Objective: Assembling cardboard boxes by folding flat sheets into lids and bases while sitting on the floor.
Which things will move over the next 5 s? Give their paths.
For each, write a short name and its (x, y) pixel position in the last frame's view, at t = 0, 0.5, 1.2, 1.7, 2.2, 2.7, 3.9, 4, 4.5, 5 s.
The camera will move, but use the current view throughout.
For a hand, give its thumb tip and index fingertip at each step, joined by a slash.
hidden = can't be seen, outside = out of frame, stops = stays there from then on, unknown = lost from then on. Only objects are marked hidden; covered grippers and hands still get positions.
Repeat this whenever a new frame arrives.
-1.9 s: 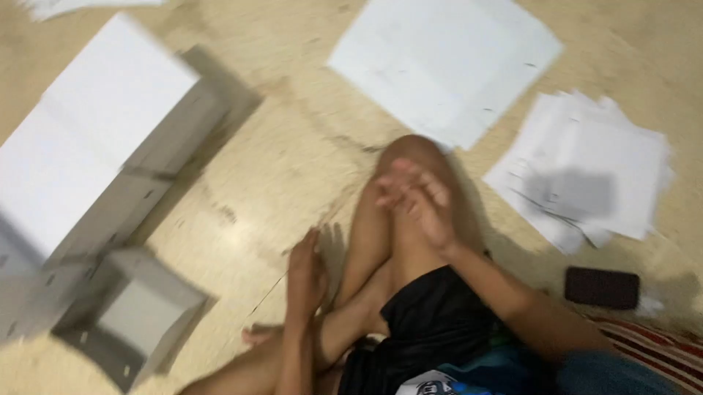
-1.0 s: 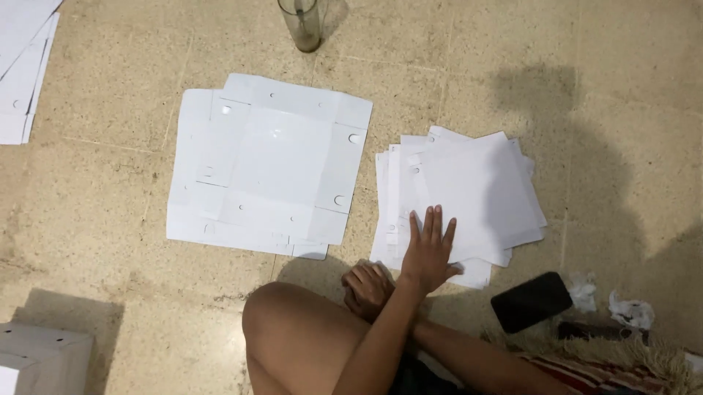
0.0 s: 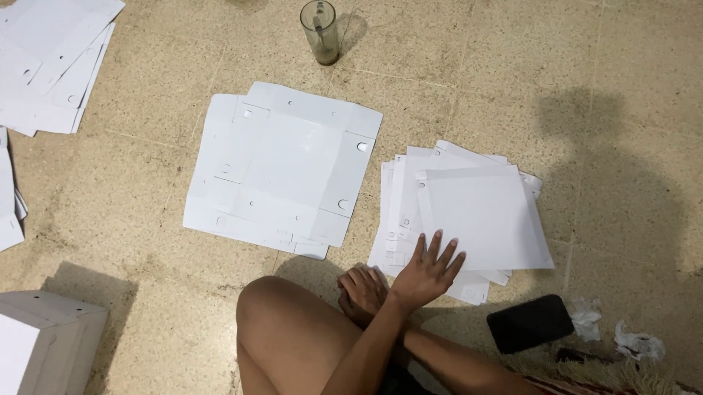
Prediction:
white and grey cardboard lid sheet: (481, 218) (482, 219) (492, 218) (174, 195) outside outside outside outside outside outside
left hand: (448, 270)/(461, 255) (440, 267)/(463, 252) (424, 252)/(437, 233) (218, 261)/(224, 260) outside outside outside outside outside outside
right hand: (341, 289)/(343, 287) (344, 294)/(341, 289) (343, 297)/(345, 292) (344, 295)/(346, 292) (367, 273)/(360, 264) (332, 244)/(322, 235) outside outside/(158, 375) (200, 361)/(204, 343) (218, 349)/(215, 338)

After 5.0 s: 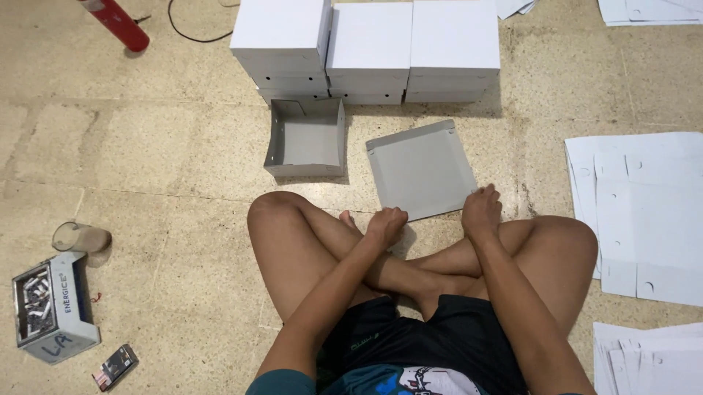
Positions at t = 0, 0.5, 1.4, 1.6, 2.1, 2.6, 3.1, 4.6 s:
white and grey cardboard lid sheet: (421, 171) (423, 175) (417, 174) (415, 173) (415, 170) (417, 169) (408, 162) (408, 161)
left hand: (397, 228)/(395, 226) (391, 225)/(394, 223) (390, 219)/(389, 222) (390, 220)/(391, 223) (379, 213)/(381, 213) (387, 201)/(386, 188) (398, 223)/(400, 208) (398, 219)/(399, 203)
right hand: (474, 205)/(479, 198) (470, 213)/(475, 189) (464, 209)/(466, 209) (463, 210)/(463, 217) (458, 207)/(461, 205) (454, 203)/(455, 199) (422, 216)/(433, 204) (449, 196)/(448, 204)

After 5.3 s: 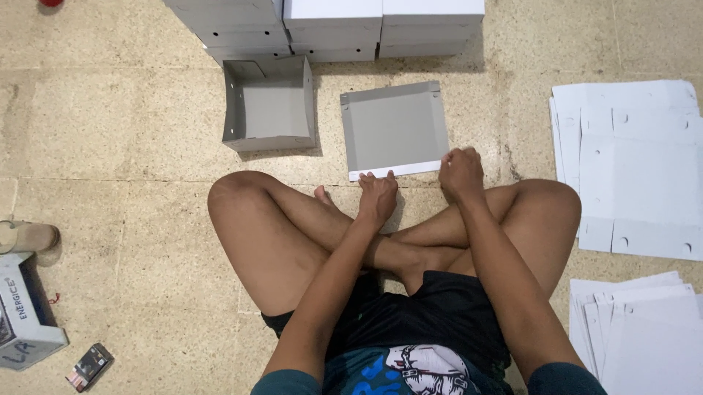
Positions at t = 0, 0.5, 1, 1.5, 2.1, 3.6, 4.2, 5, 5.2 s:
white and grey cardboard lid sheet: (394, 131) (390, 134) (397, 132) (413, 133) (399, 143) (393, 136) stops
left hand: (385, 187)/(386, 173) (394, 187)/(390, 166) (381, 181)/(378, 170) (415, 206)/(406, 180) (356, 184)/(355, 189) (356, 175)/(359, 157) (376, 196)/(388, 176) stops
right hand: (444, 163)/(448, 163) (424, 181)/(429, 189) (447, 156)/(458, 138) (417, 189)/(417, 193) (447, 201)/(451, 174) (439, 174)/(443, 164) (398, 181)/(397, 182) (395, 180)/(397, 181) (406, 180)/(403, 183)

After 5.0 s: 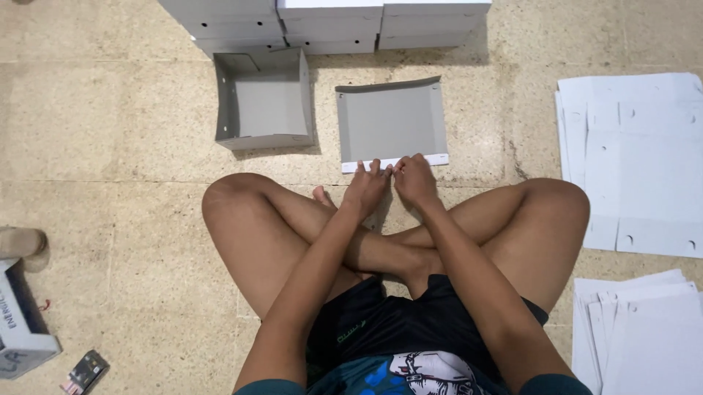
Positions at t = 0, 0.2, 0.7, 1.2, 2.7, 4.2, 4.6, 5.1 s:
white and grey cardboard lid sheet: (391, 125) (393, 124) (392, 124) (398, 137) (398, 123) (359, 122) (371, 122) (390, 131)
left hand: (376, 189)/(388, 168) (373, 189)/(388, 166) (370, 188)/(385, 166) (384, 193)/(390, 180) (363, 180)/(369, 177) (336, 178)/(334, 159) (356, 180)/(363, 176) (349, 175)/(359, 165)
right hand: (396, 172)/(398, 173) (408, 173)/(404, 175) (431, 173)/(441, 148) (439, 172)/(433, 162) (457, 159)/(455, 156) (417, 181)/(417, 149) (420, 177)/(411, 154) (441, 170)/(437, 165)

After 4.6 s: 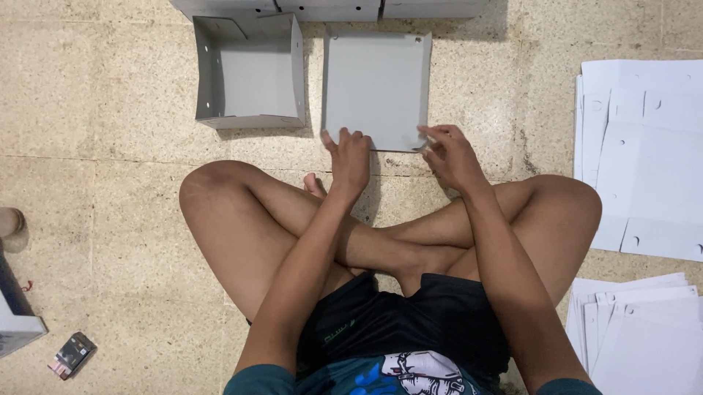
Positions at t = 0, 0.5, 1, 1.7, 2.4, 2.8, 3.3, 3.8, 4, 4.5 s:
white and grey cardboard lid sheet: (376, 91) (397, 101) (402, 101) (402, 98) (403, 96) (402, 96) (401, 91) (407, 88) (421, 96) (421, 96)
left hand: (357, 155)/(365, 150) (349, 149)/(361, 139) (352, 158)/(356, 153) (367, 147)/(358, 135) (371, 152)/(359, 151) (370, 149)/(358, 147) (368, 150)/(361, 144) (371, 146)/(357, 123) (365, 163)/(360, 138) (195, 238)/(154, 217)
right hand: (426, 155)/(419, 129) (450, 148)/(447, 142) (456, 149)/(453, 141) (452, 143)/(454, 130) (440, 148)/(452, 129) (435, 147)/(451, 138) (443, 145)/(453, 129) (445, 142)/(458, 126) (530, 163)/(527, 145) (629, 279)/(670, 254)

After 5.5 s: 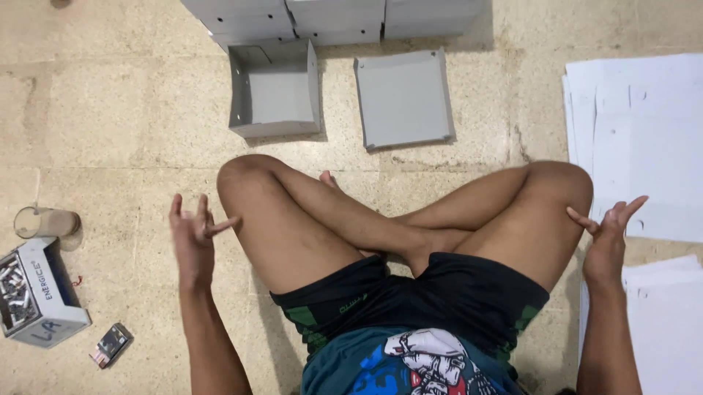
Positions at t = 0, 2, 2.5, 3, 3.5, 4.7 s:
white and grey cardboard lid sheet: (404, 99) (404, 99) (404, 99) (404, 99) (415, 101) (432, 93)
left hand: (191, 216)/(173, 197) (371, 144)/(375, 120) (399, 158)/(390, 140) (399, 151)/(393, 142) (375, 138)/(375, 140) (384, 146)/(381, 136)
right hand: (615, 214)/(645, 201) (608, 134)/(614, 129) (509, 162)/(501, 169) (491, 145)/(485, 146) (468, 129)/(481, 94) (493, 102)/(490, 80)

